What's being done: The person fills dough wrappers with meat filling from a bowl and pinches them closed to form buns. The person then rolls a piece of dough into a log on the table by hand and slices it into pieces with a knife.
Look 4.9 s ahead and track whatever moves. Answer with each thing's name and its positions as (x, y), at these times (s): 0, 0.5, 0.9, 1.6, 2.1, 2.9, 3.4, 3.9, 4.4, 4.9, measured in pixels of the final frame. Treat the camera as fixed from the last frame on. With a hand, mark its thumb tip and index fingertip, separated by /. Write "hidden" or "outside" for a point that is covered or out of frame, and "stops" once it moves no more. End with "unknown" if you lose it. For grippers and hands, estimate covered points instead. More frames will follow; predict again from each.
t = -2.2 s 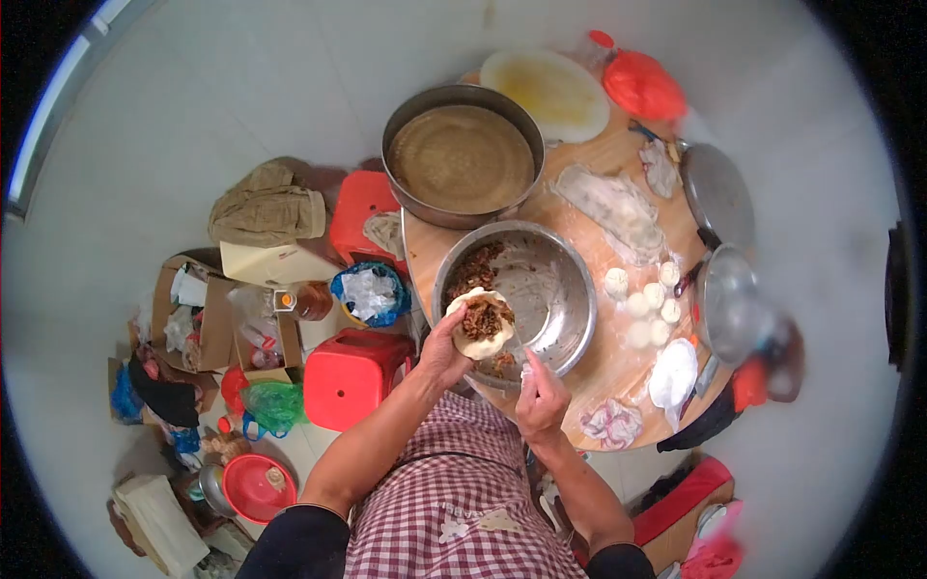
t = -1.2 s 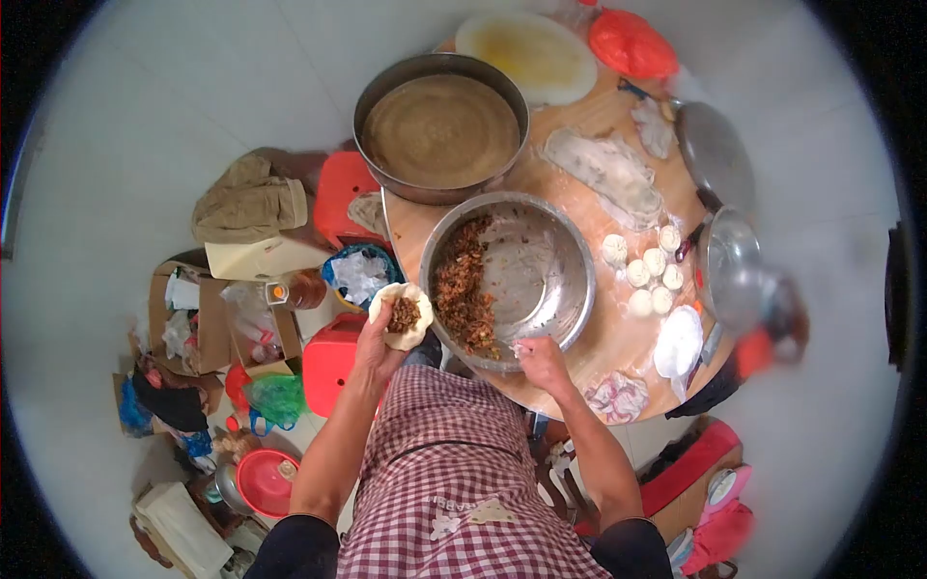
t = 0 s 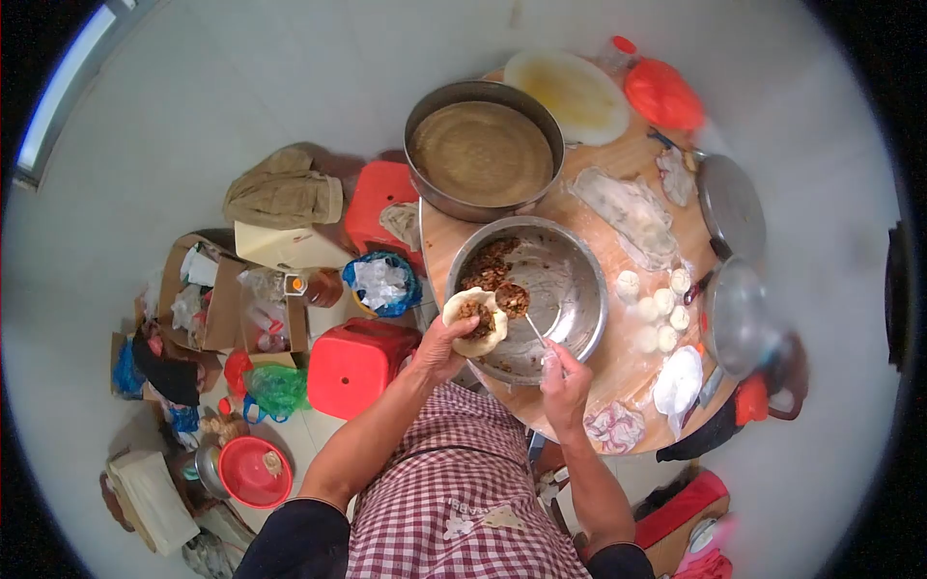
meat-filled dough bun: (475, 321) (459, 313) (494, 297) (586, 340) (624, 377) (642, 403) (634, 405) (633, 409) (640, 412) (646, 412)
metal spoon: (524, 316) (520, 328) (535, 321) (614, 369) stops
left hand: (477, 316)/(481, 295) (455, 295)/(465, 289) (498, 300)/(509, 277) (590, 336)/(590, 324) (631, 360)/(629, 359) (662, 410)/(661, 398) (647, 409)/(649, 401) (651, 401)/(649, 401) (653, 408)/(653, 404) (654, 422)/(654, 401)
right hand: (551, 359)/(544, 348) (540, 348)/(542, 349) (524, 362)/(525, 369) (677, 390)/(676, 388) (690, 399)/(692, 396) (652, 413)/(649, 409) (645, 416)/(652, 413) (648, 422)/(651, 417) (653, 424)/(661, 420) (660, 427)/(668, 422)

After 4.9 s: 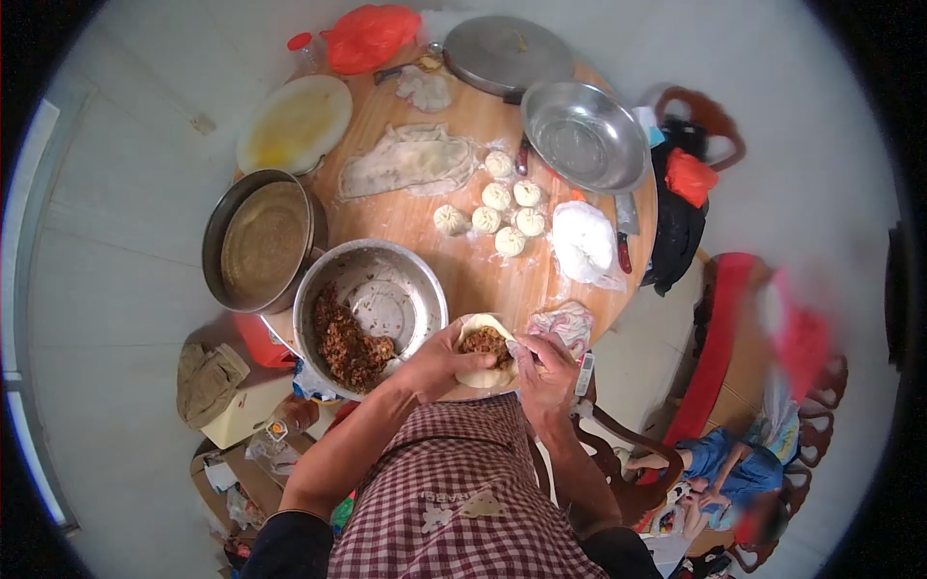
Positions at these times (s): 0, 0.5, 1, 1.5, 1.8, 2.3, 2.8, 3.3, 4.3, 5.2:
meat-filled dough bun: (485, 349) (489, 350) (483, 354) (481, 355) (483, 358) (482, 359) (479, 352) (480, 357) (480, 353) (462, 340)
left hand: (494, 356)/(498, 325) (505, 364)/(503, 328) (495, 355)/(500, 338) (489, 351)/(500, 338) (486, 346)/(497, 327) (481, 348)/(493, 337) (478, 344)/(488, 322) (480, 348)/(489, 338) (479, 343)/(480, 322) (466, 332)/(475, 314)
right hand: (518, 347)/(520, 337) (521, 346)/(524, 338) (508, 352)/(514, 339) (506, 350)/(507, 326) (509, 348)/(514, 336) (502, 351)/(507, 341) (504, 347)/(508, 336) (498, 349)/(501, 336) (500, 347)/(503, 335) (489, 341)/(494, 332)

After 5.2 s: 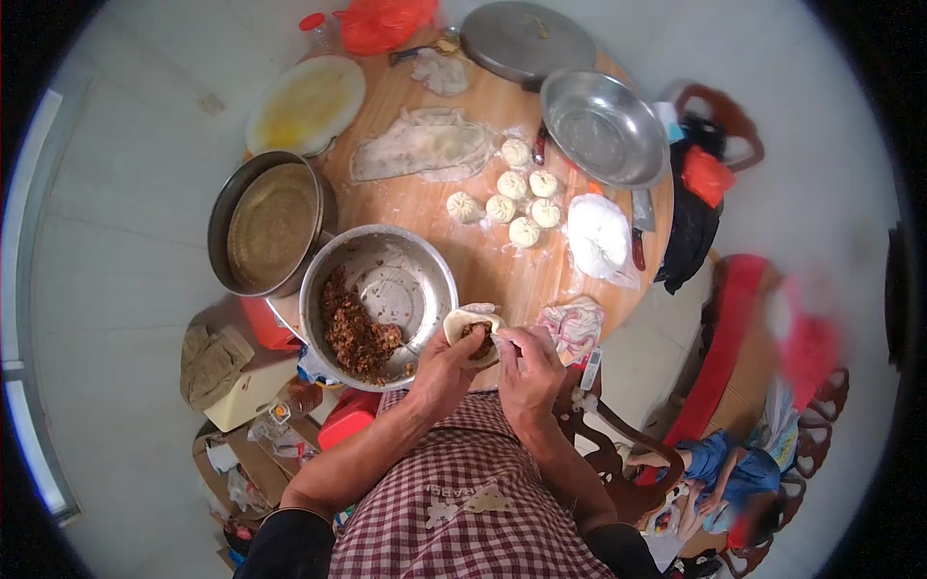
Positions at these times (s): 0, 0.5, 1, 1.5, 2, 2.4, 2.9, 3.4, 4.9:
meat-filled dough bun: (475, 336) (469, 335) (464, 346) (456, 345) (456, 350) (446, 345) (450, 347) (457, 349) (453, 339)
left hand: (479, 328)/(489, 310) (479, 340)/(481, 310) (465, 345)/(476, 330) (451, 346)/(463, 322) (455, 349)/(468, 329) (400, 328)/(456, 316) (409, 325)/(463, 321) (423, 324)/(467, 325) (416, 322)/(458, 311)
right hand: (502, 338)/(508, 330) (499, 339)/(503, 330) (488, 350)/(497, 331) (484, 349)/(489, 340) (477, 351)/(478, 331) (473, 347)/(479, 340) (468, 348)/(473, 339) (480, 344)/(483, 328) (479, 345)/(479, 332)

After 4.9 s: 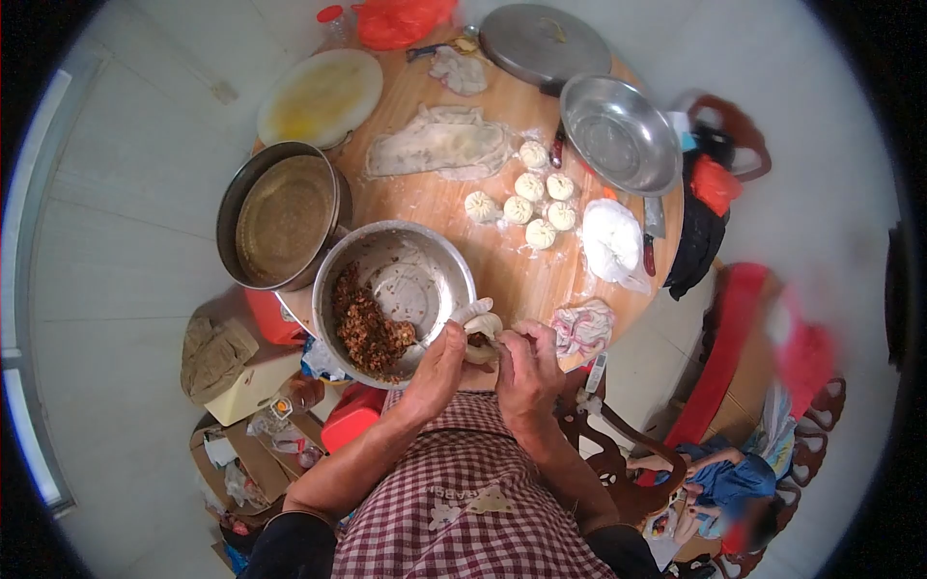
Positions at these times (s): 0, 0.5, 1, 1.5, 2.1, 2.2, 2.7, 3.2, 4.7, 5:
left hand: (449, 321)/(486, 310) (456, 324)/(490, 330) (452, 322)/(490, 323) (469, 327)/(498, 326) (460, 325)/(491, 326) (461, 326)/(492, 327) (462, 327)/(495, 324) (468, 326)/(495, 310) (463, 329)/(484, 336) (458, 330)/(493, 329)
right hand: (507, 345)/(509, 332) (500, 344)/(511, 324) (505, 346)/(505, 337) (500, 348)/(502, 331) (500, 350)/(502, 343) (499, 351)/(501, 343) (501, 348)/(505, 338) (504, 346)/(508, 332) (499, 358)/(499, 347) (501, 360)/(499, 348)

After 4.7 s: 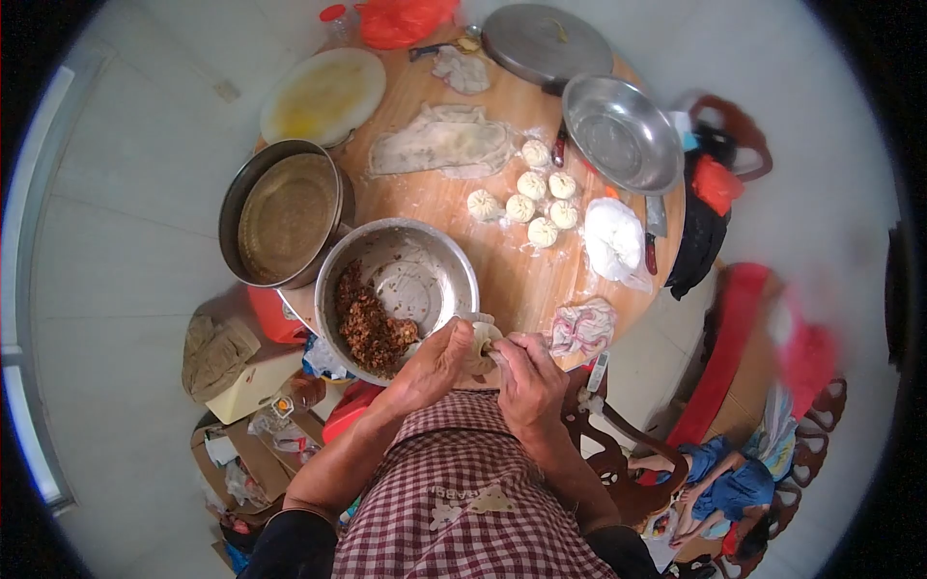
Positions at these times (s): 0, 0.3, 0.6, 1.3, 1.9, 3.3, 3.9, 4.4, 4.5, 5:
meat-filled dough bun: (482, 347) (480, 352) (479, 360) (478, 356) (475, 368) (482, 360) (482, 372) (487, 369) (486, 371) (482, 393)
left hand: (466, 324)/(487, 332) (461, 325)/(496, 325) (470, 330)/(492, 335) (462, 313)/(484, 328) (470, 325)/(464, 359) (466, 323)/(493, 337) (484, 325)/(495, 358) (473, 345)/(497, 349) (477, 340)/(502, 351) (481, 337)/(497, 372)
right hand: (502, 354)/(502, 342) (504, 355)/(502, 343) (498, 354)/(499, 346) (501, 356)/(499, 350) (499, 366)/(491, 361) (508, 364)/(502, 355) (508, 380)/(501, 370) (519, 376)/(513, 367) (516, 377)/(511, 367) (507, 400)/(495, 386)

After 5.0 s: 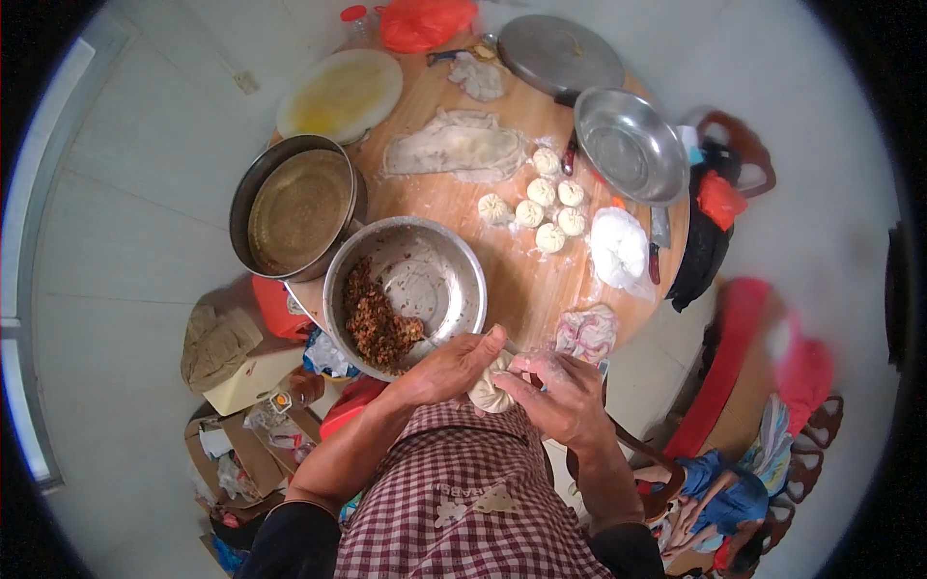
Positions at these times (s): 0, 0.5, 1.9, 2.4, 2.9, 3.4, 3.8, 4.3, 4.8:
meat-filled dough bun: (492, 385) (498, 380) (512, 373) (530, 361) (547, 337) (543, 330) (542, 328) (552, 343) (542, 345)
left hand: (494, 330)/(506, 367) (488, 355)/(516, 365) (479, 318)/(526, 339) (504, 295)/(545, 321) (515, 282)/(560, 293) (511, 285)/(546, 309) (506, 277)/(546, 299) (515, 287)/(559, 304) (498, 304)/(539, 315)
right hand: (517, 391)/(507, 376) (526, 382)/(520, 375) (497, 429)/(538, 322) (501, 390)/(539, 312) (525, 393)/(586, 292) (509, 377)/(568, 295) (522, 384)/(562, 289) (523, 373)/(561, 307) (520, 372)/(547, 306)

